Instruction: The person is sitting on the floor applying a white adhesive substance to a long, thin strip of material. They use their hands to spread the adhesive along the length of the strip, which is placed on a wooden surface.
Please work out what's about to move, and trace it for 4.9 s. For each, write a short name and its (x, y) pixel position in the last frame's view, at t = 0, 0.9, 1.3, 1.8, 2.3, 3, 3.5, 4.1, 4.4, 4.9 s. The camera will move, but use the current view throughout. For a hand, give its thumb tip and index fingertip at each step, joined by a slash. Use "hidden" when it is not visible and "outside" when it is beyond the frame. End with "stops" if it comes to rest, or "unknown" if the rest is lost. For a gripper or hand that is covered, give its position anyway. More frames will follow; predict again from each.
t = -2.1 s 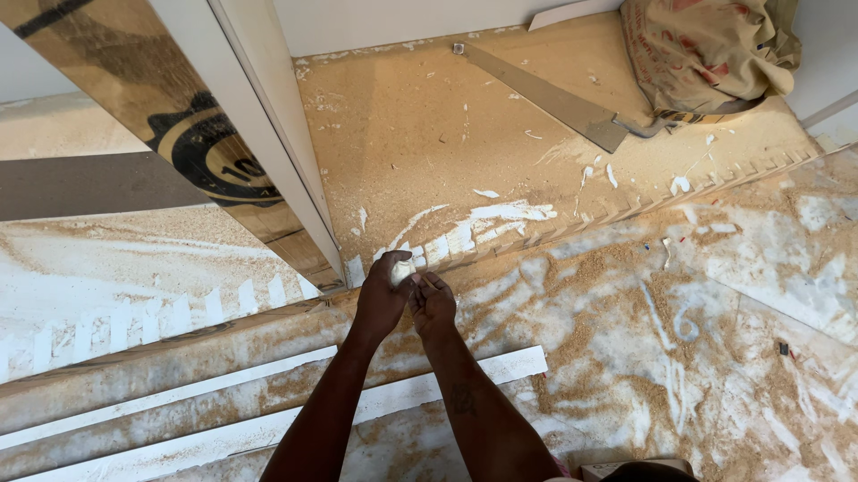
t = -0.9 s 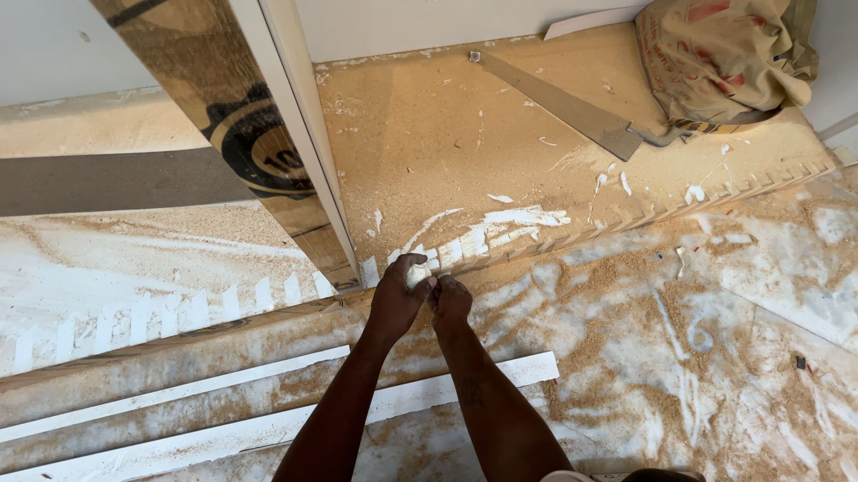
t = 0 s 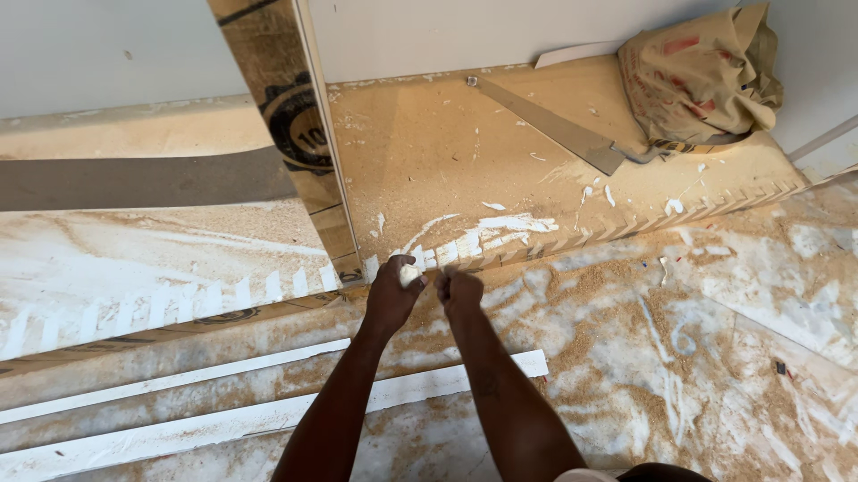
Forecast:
wadded ball of white masking tape: (408, 274) (416, 258) (412, 252) (412, 247) (405, 264) (421, 280) stops
left hand: (425, 277)/(410, 259) (384, 234)/(416, 239) (393, 234)/(405, 230) (392, 232)/(411, 229) (385, 242)/(412, 260) (413, 249)/(426, 272) (417, 251)/(426, 268) stops
right hand: (449, 263)/(446, 266) (443, 231)/(452, 245) (440, 243)/(447, 255) (431, 250)/(432, 245) (414, 257)/(414, 253) (460, 288)/(455, 282) (458, 284)/(457, 279) (458, 280)/(455, 275) (466, 270)/(459, 272) (455, 273)/(449, 273)

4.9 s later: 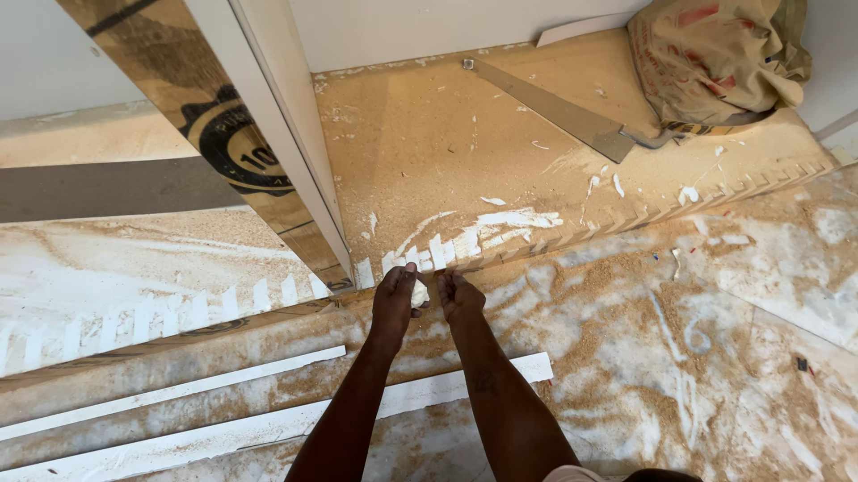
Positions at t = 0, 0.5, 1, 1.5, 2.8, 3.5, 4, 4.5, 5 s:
wadded ball of white masking tape: (420, 293) (425, 292) (418, 293) (418, 270) (411, 246) (419, 251) (420, 270) (444, 292) (445, 292)
short strip of white masking tape: (460, 248) (460, 248) (471, 250) (460, 184) (422, 253) hidden hidden hidden hidden
left hand: (411, 266)/(422, 280) (418, 265)/(426, 280) (412, 267)/(419, 280) (388, 248)/(424, 249) (393, 230)/(405, 224) (400, 228)/(408, 227) (417, 245)/(425, 264) (445, 263)/(449, 272) (441, 266)/(450, 273)
right hand: (458, 271)/(452, 272) (479, 277)/(468, 283) (476, 258)/(472, 264) (485, 177)/(489, 192) (437, 245)/(439, 257) (437, 261)/(427, 258) (437, 269)/(432, 272) (489, 283)/(486, 276) (490, 280)/(487, 273)

